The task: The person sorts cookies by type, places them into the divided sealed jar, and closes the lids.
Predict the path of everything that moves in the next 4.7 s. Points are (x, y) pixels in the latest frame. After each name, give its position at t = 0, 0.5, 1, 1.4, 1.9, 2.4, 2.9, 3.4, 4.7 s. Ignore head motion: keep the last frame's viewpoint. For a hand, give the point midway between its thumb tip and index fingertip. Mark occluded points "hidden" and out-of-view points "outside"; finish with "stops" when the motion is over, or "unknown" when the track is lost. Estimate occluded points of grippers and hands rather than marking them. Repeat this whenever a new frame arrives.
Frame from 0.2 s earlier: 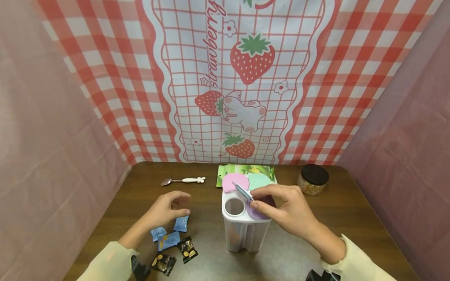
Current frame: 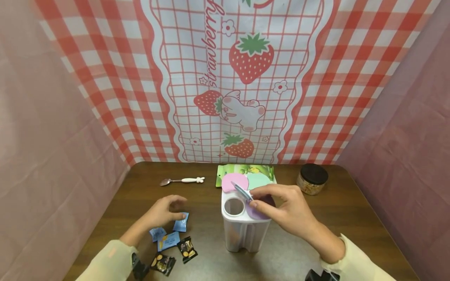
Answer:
blue cookie packet: (181, 222) (180, 222) (181, 222) (180, 221) (177, 215) (183, 203) (199, 193) (213, 189) (235, 206)
left hand: (187, 208) (183, 217) (183, 218) (183, 218) (179, 211) (184, 199) (197, 189) (210, 187) (233, 205)

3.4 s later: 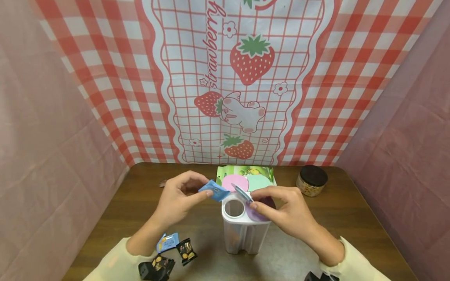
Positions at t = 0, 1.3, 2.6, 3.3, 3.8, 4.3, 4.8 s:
blue cookie packet: (214, 190) (236, 208) hidden hidden hidden hidden hidden
left hand: (211, 188) (234, 207) (211, 207) (165, 215) (157, 225) (156, 230) (155, 229)

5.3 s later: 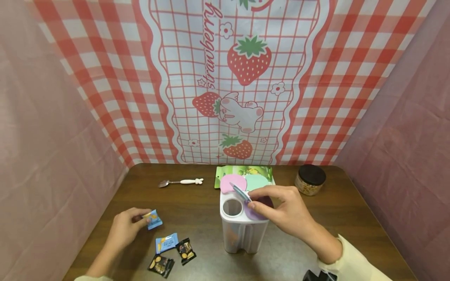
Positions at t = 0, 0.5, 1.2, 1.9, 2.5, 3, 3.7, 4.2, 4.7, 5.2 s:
blue cookie packet: (153, 219) (166, 203) (212, 194) (229, 202) (236, 210) hidden hidden hidden hidden hidden
left hand: (152, 215) (165, 198) (209, 190) (227, 200) (230, 211) (227, 211) (181, 218) (168, 230) (168, 236) (167, 237)

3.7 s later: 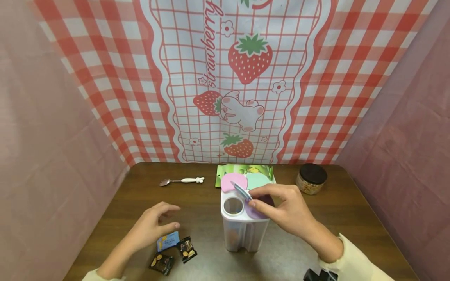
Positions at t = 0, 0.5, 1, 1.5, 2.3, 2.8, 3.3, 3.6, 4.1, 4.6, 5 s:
blue cookie packet: (168, 241) (168, 241) (168, 241) (169, 237) (170, 224) (185, 209) (211, 196) (220, 195) (231, 200) (233, 206) (235, 207)
left hand: (182, 216) (169, 228) (169, 234) (168, 236) (169, 218) (182, 203) (205, 188) (216, 187) (230, 194) (234, 201) (233, 207)

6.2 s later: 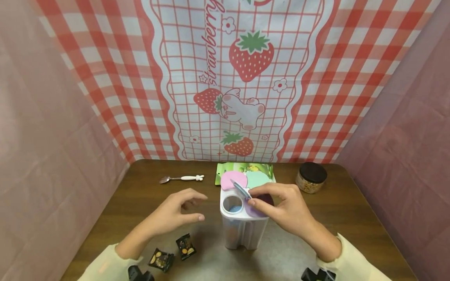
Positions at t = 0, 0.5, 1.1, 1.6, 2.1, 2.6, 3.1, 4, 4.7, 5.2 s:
black cookie packet: (186, 247) (186, 247) (187, 246) (188, 245) (187, 240) (187, 230) (197, 204) (231, 202) (235, 206) (237, 207)
left hand: (207, 208) (192, 224) (188, 234) (187, 238) (186, 232) (186, 222) (193, 199) (227, 196) (232, 205) (233, 216)

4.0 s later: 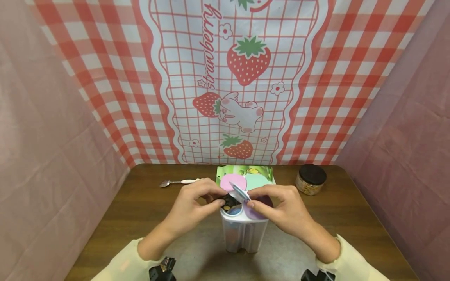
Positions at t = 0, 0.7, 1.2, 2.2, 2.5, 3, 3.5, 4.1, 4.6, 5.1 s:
black cookie packet: (162, 264) (162, 264) (162, 264) (162, 264) (162, 264) (164, 264) (164, 263) (161, 248) (168, 237) (189, 212)
left hand: (226, 198) (232, 207) (232, 218) (172, 228) (161, 240) (161, 251) (162, 257) (159, 241) (164, 231) (184, 207)

